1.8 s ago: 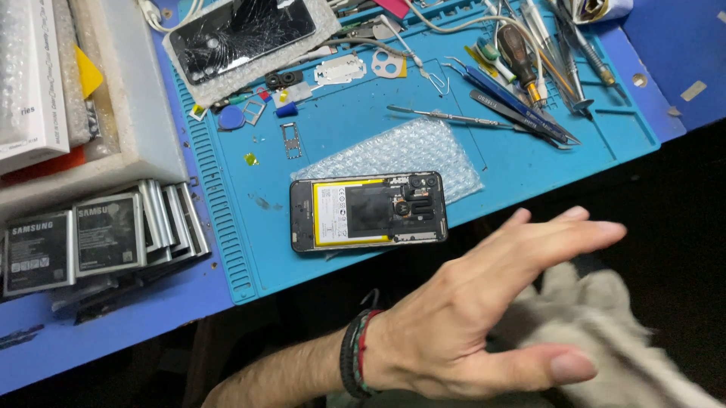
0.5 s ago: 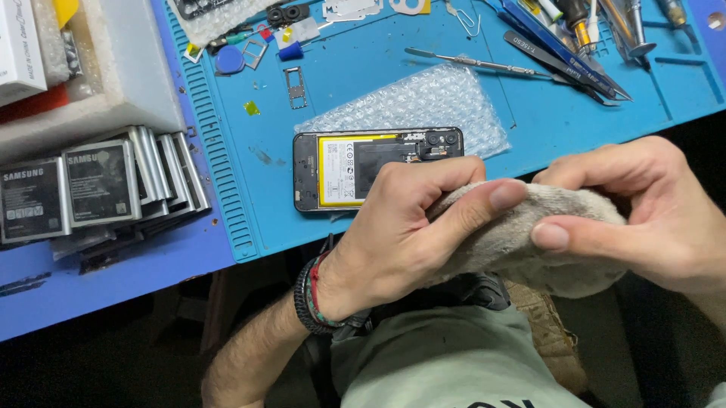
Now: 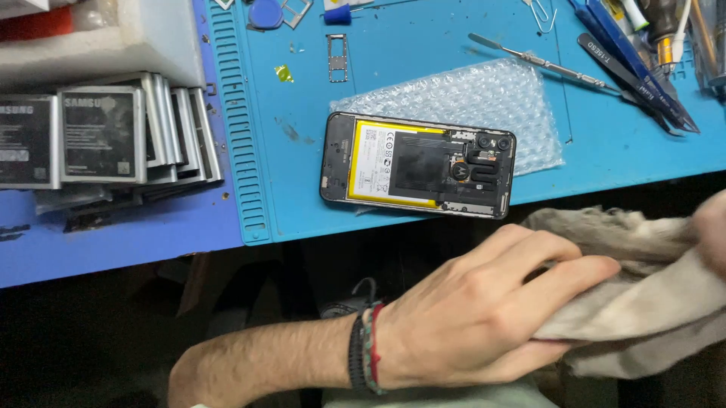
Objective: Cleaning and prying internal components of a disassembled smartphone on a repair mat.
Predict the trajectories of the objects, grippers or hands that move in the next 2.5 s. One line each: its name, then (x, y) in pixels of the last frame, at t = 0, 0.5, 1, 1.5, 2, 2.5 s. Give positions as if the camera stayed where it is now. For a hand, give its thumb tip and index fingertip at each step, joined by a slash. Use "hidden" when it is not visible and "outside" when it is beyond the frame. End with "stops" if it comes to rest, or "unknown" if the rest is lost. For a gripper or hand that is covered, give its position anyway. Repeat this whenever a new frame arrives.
opened smartphone with yellow-edged battery: (417, 165) (417, 168) (409, 164) (403, 167) (400, 168) (390, 167)
grey cleaning cloth: (630, 289) (549, 166) (507, 164) (506, 172) (487, 176) (450, 173)
left hand: (573, 325)/(595, 270) (458, 190)/(468, 162) (429, 163)/(441, 149) (418, 156)/(432, 152) (417, 162)/(429, 159) (410, 181)/(421, 167)
right hand: (702, 268)/(693, 290) (549, 139)/(509, 134) (501, 160)/(475, 131) (508, 171)/(476, 140) (479, 163)/(465, 142) (428, 159)/(411, 135)

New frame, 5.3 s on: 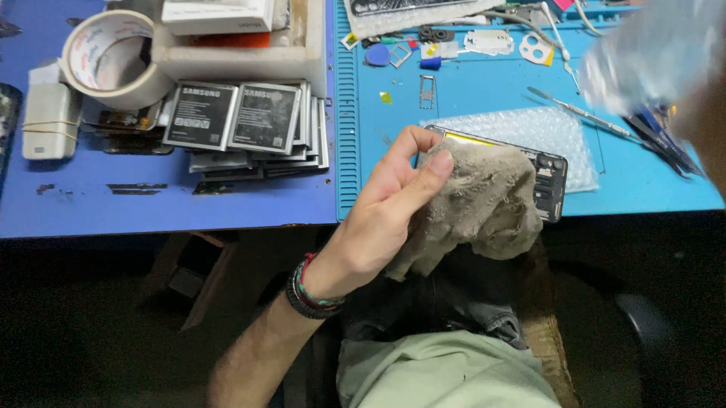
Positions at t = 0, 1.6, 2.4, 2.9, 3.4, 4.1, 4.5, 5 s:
opened smartphone with yellow-edged battery: (505, 170) (505, 170) (505, 170) (505, 170) (486, 153) (477, 156) stops
grey cleaning cloth: (471, 204) (508, 210) (518, 231) (595, 301) (588, 172) (583, 182) (578, 181) (577, 182)
left hand: (446, 161)/(447, 166) (489, 185)/(492, 179) (518, 190)/(510, 175) (575, 265)/(588, 263) (535, 180)/(546, 163) (529, 170)/(530, 159) stops

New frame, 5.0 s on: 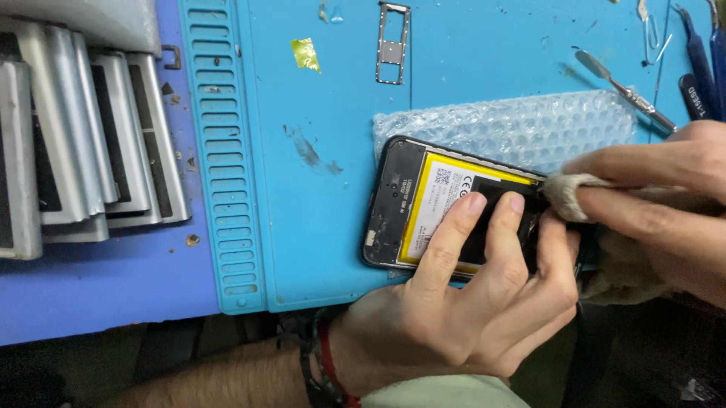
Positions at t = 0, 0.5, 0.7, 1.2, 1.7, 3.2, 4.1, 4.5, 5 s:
opened smartphone with yellow-edged battery: (471, 213) (513, 215) (526, 214) (528, 220) (489, 223) (421, 224) (411, 227) (407, 228) (408, 234)
grey cleaning cloth: (607, 227) (648, 240) (655, 236) (638, 232) (583, 222) (508, 189) (470, 176) (474, 178) (466, 170)
left hand: (569, 258)/(563, 227) (575, 254)/(583, 231) (577, 254)/(585, 231) (583, 263)/(592, 233) (576, 270)/(574, 232) (539, 284)/(540, 248) (541, 284)/(532, 252) (535, 293)/(548, 249) (540, 287)/(536, 253)
right hand: (612, 210)/(568, 193) (652, 218)/(595, 193) (654, 220)/(607, 195) (646, 223)/(599, 193) (605, 213)/(556, 187) (486, 192)/(448, 144) (459, 217)/(415, 166) (473, 202)/(430, 153) (471, 217)/(422, 149)

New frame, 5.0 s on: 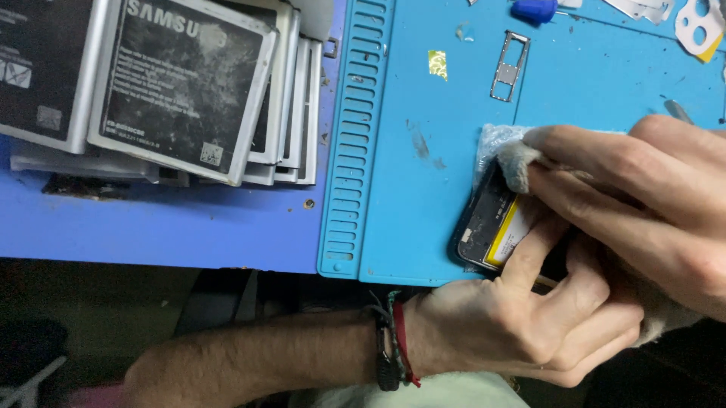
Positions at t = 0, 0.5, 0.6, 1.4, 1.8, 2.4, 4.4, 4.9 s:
opened smartphone with yellow-edged battery: (524, 229) (523, 227) (520, 231) (518, 230) (520, 228) (521, 231) (625, 248) (651, 247)
grey cleaning cloth: (567, 187) (571, 191) (557, 186) (565, 179) (560, 177) (533, 210) hidden hidden
left hand: (623, 297)/(614, 270) (611, 303)/(606, 279) (620, 303)/(606, 278) (605, 302)/(618, 275) (603, 299)/(599, 278) (612, 299)/(623, 265) (695, 304)/(718, 278) (655, 314)/(654, 197)
right hand: (566, 228)/(526, 164) (564, 219)/(526, 167) (562, 221)/(521, 167) (547, 195)/(521, 174) (541, 210)/(508, 178) (530, 233)/(496, 194) unknown

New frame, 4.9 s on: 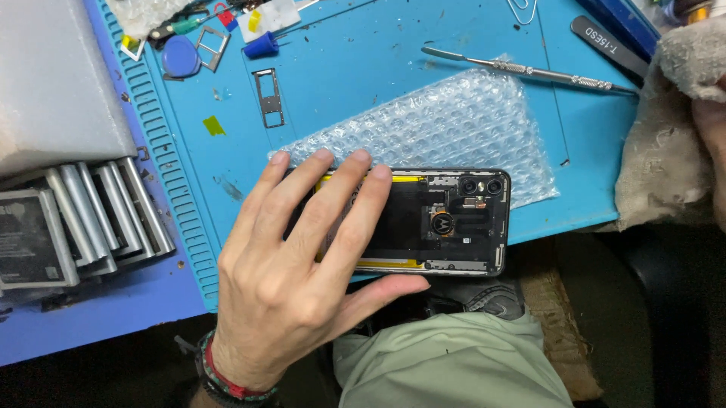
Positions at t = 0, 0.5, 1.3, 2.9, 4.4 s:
opened smartphone with yellow-edged battery: (399, 221) (410, 214) (431, 208) (390, 171) (419, 171)
grey cleaning cloth: hidden (645, 169) (511, 224) (721, 229) outside
left hand: (431, 282)/(382, 175) (423, 283)/(366, 172) (424, 282)/(363, 176) (378, 276)/(257, 197) (426, 256)/(346, 152)

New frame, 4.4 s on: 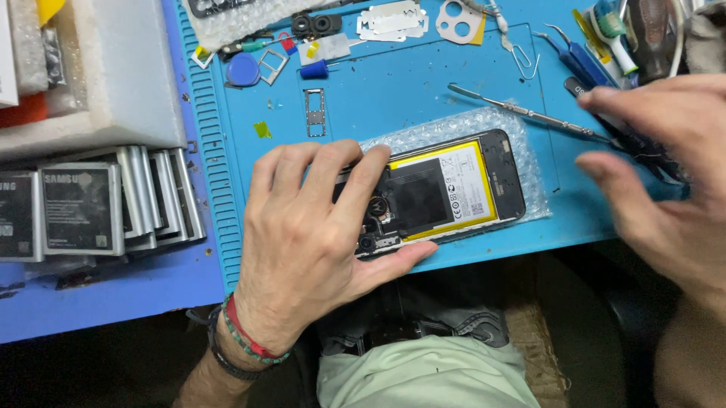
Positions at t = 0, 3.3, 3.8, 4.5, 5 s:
opened smartphone with yellow-edged battery: (420, 193) (396, 217) (396, 217) (428, 206) (439, 206)
slim dark precision screwdriver: hidden (698, 107) (682, 134) (650, 188) (601, 210)
right hand: (578, 156)/(601, 92) outside (687, 147)/(710, 125) (671, 191)/(640, 182) (660, 213)/(637, 178)

